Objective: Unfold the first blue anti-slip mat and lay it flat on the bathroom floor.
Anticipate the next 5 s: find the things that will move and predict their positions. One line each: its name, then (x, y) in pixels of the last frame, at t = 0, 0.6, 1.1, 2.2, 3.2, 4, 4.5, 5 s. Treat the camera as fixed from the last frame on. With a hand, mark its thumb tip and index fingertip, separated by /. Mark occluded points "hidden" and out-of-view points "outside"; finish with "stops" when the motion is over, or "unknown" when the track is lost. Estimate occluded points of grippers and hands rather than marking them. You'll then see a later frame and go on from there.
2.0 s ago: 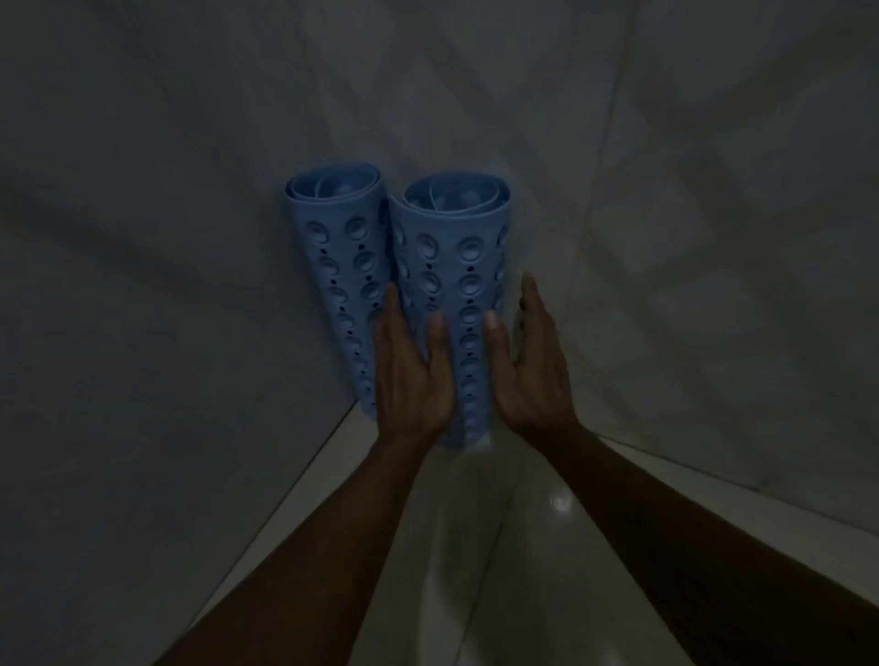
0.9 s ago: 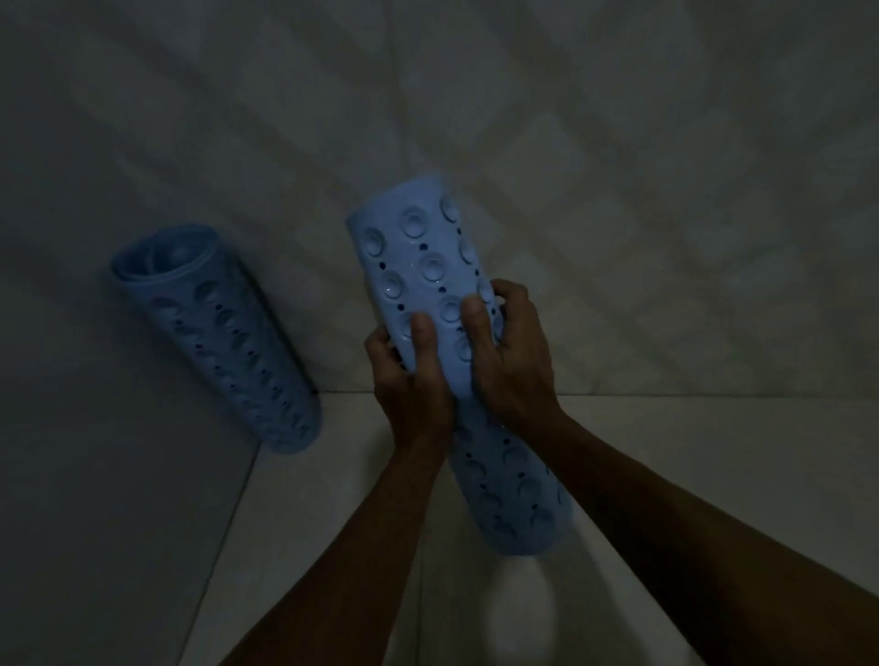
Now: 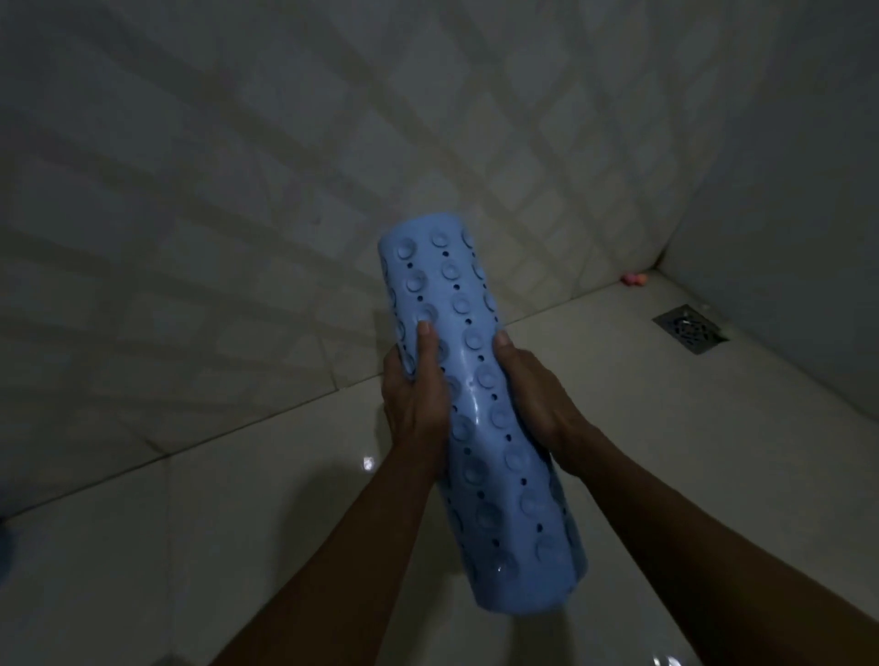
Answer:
blue anti-slip mat: (478, 409) (571, 373) (617, 382) (639, 412) (594, 443) (588, 453) (575, 465) (570, 472)
left hand: (426, 322)/(425, 331) (536, 302)/(497, 330) (555, 307)/(537, 334) (608, 361)/(593, 380) (563, 433)/(525, 440) (553, 444)/(516, 451) (529, 462)/(488, 468) (495, 465)/(451, 481)
right hand: (495, 329)/(473, 349) (576, 313)/(534, 336) (626, 302)/(587, 345) (648, 354)/(623, 377) (591, 426)/(596, 395) (593, 429)/(586, 408) (551, 457)/(551, 439) (520, 465)/(518, 442)

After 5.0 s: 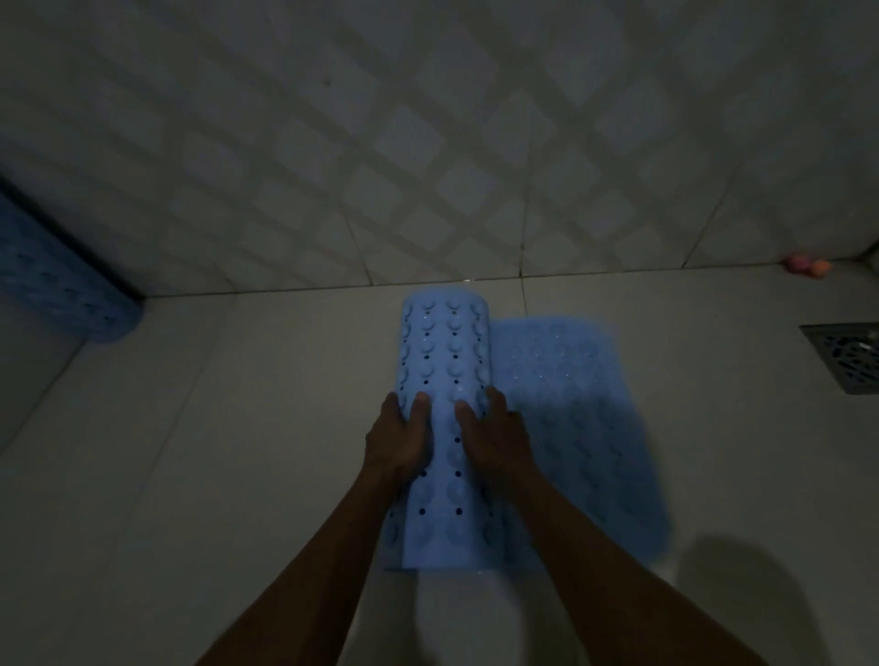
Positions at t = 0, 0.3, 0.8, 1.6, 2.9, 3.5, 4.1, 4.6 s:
blue anti-slip mat: (508, 433) (481, 435) (454, 439) (435, 442) (418, 435) (406, 432) stops
left hand: (422, 385)/(395, 389) (379, 395)/(362, 394) (334, 399)/(336, 399) (286, 448)/(274, 430) (302, 374)/(294, 345) (300, 377)/(297, 350) (298, 377)/(294, 353) (277, 462)/(259, 427)
right hand: (458, 401)/(486, 386) (424, 400)/(452, 389) (374, 399)/(405, 384) (313, 413)/(324, 400) (321, 377)/(333, 339) (323, 384)/(330, 353) (323, 382)/(329, 352) (306, 482)/(321, 435)

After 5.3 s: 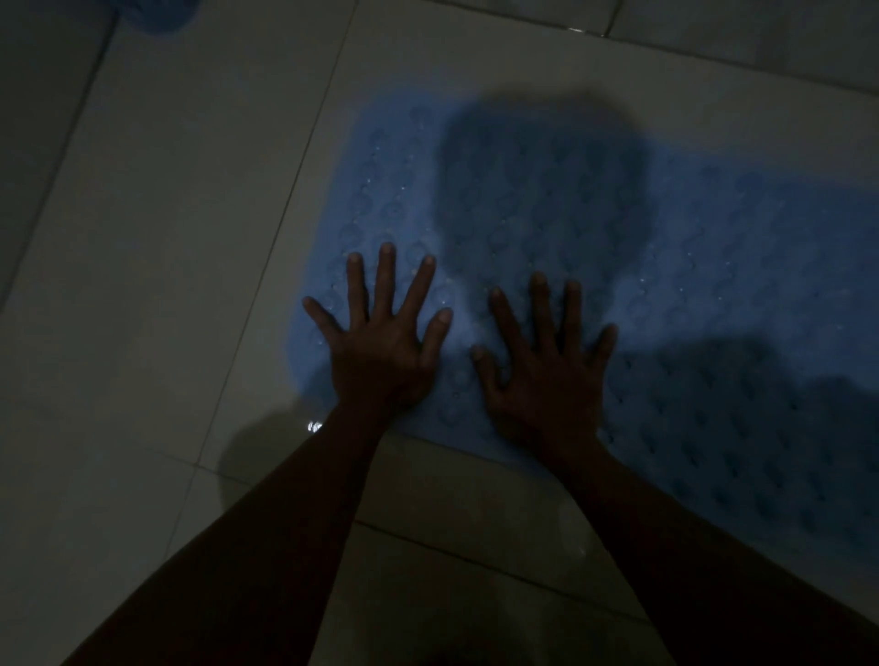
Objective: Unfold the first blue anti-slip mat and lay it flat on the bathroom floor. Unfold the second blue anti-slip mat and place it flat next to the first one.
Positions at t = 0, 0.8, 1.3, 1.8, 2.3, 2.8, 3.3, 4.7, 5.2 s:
left hand: (442, 313)/(422, 262) (746, 424)/(736, 352) (765, 408)/(758, 338) (776, 407)/(762, 333) (787, 274)/(782, 207) (786, 268)/(774, 201) (774, 265)/(773, 199) outside outside
right hand: (481, 351)/(508, 290) (785, 425)/(840, 378) (795, 412)/(860, 369) (803, 415)/(863, 370) (833, 276)/outside (828, 275)/outside (832, 276)/outside outside outside

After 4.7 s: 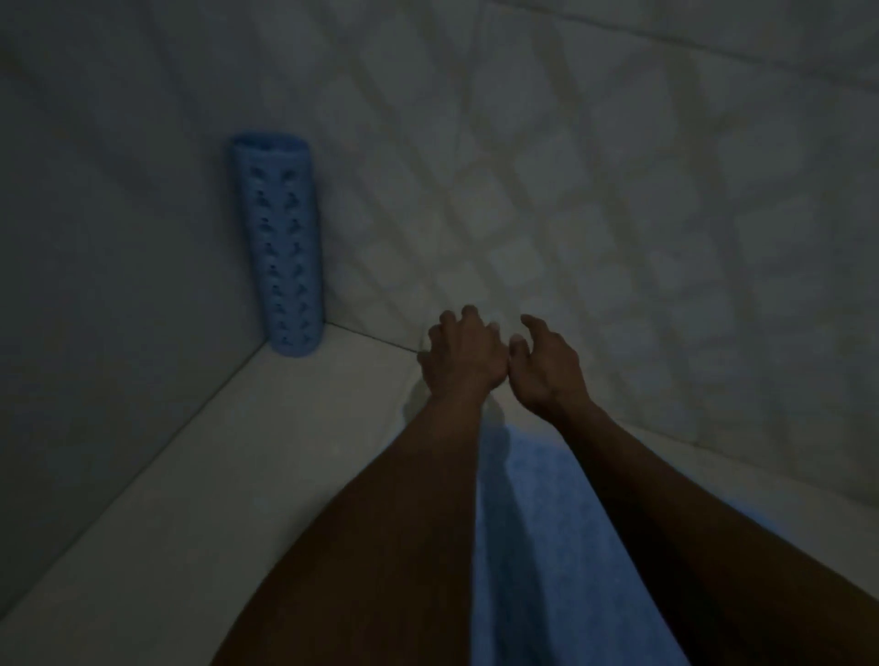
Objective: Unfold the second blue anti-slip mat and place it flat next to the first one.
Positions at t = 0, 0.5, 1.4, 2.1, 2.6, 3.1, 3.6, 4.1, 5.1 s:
blue anti-slip mat: (282, 247) (282, 247) (283, 233) (373, 273) (595, 377) (757, 463) outside outside outside
left hand: (493, 323)/(472, 313) (315, 279)/(290, 263) (268, 215)/(269, 209) (355, 208)/(340, 231) (583, 290)/(567, 310) (783, 344)/(727, 378) outside/(869, 520) outside outside
right hand: (516, 335)/(527, 316) (388, 272)/(403, 262) (298, 219)/(313, 208) (391, 208)/(396, 211) (649, 292)/(622, 329) (878, 388)/(773, 406) outside outside outside

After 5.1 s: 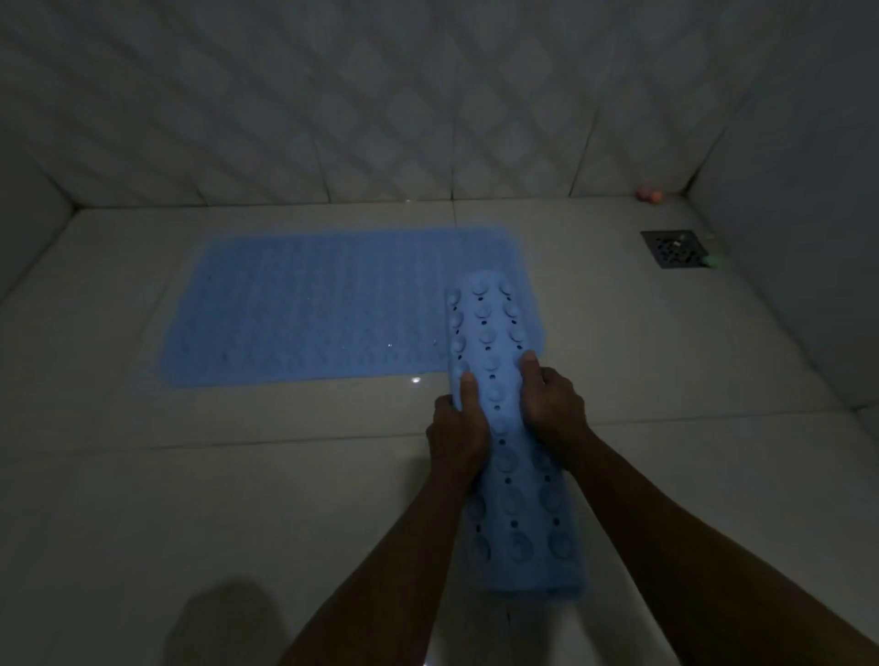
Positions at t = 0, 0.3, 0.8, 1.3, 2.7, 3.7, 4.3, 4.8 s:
blue anti-slip mat: (504, 426) (533, 499) (542, 498) (528, 493) (451, 503) (441, 511) (404, 518) (377, 519)
left hand: (468, 370)/(468, 395) (538, 443)/(512, 453) (544, 438)/(506, 453) (518, 430)/(483, 444) (376, 459)/(379, 480) (344, 464)/(355, 481) (270, 444)/(285, 470) (211, 441)/(231, 465)
right hand: (526, 350)/(521, 379) (561, 421)/(556, 441) (571, 423)/(569, 439) (552, 420)/(556, 436) (416, 443)/(439, 416) (396, 434)/(419, 408) (313, 427)/(347, 403) (264, 417)/(295, 401)

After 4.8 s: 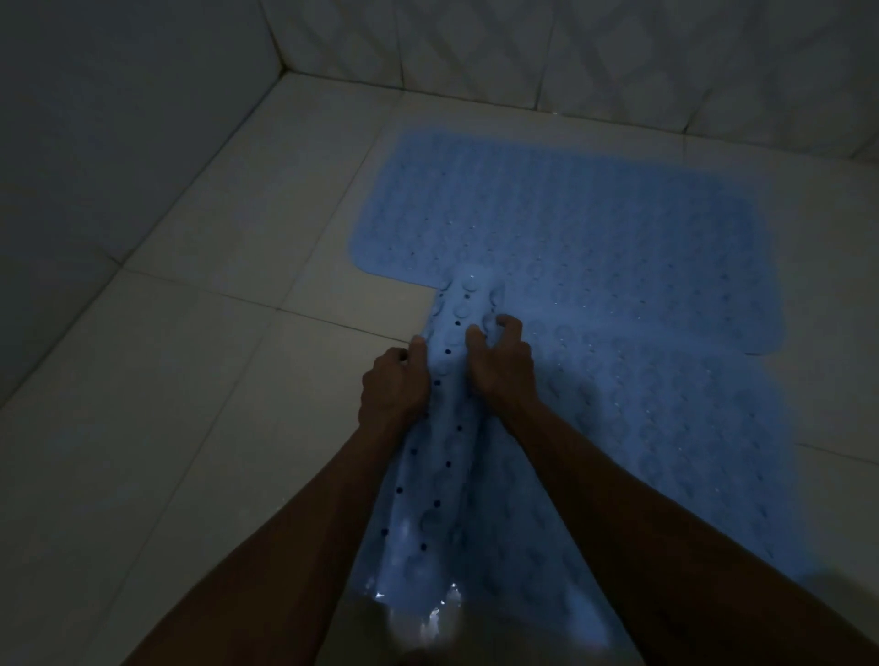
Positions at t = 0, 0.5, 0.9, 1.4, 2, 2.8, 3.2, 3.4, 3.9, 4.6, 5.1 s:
blue anti-slip mat: (563, 467) (559, 456) (547, 435) (530, 435) (515, 443) stops
left hand: (417, 334)/(419, 362) (383, 338)/(368, 339) (360, 340)/(336, 302) (380, 311)/(354, 268) (383, 315)/(355, 283) (363, 406)/(345, 363) (363, 409)/(343, 368) (363, 406)/(345, 365) (544, 483)/(521, 428) (654, 504)/(640, 447) (661, 486)/(644, 430)
right hand: (471, 325)/(494, 318) (423, 318)/(431, 301) (412, 324)/(416, 300) (416, 329)/(428, 293) (414, 339)/(433, 298) (388, 422)/(407, 374) (386, 426)/(403, 379) (386, 423)/(404, 379) (564, 489)/(577, 440) (678, 521)/(709, 475) (690, 499)/(714, 456)

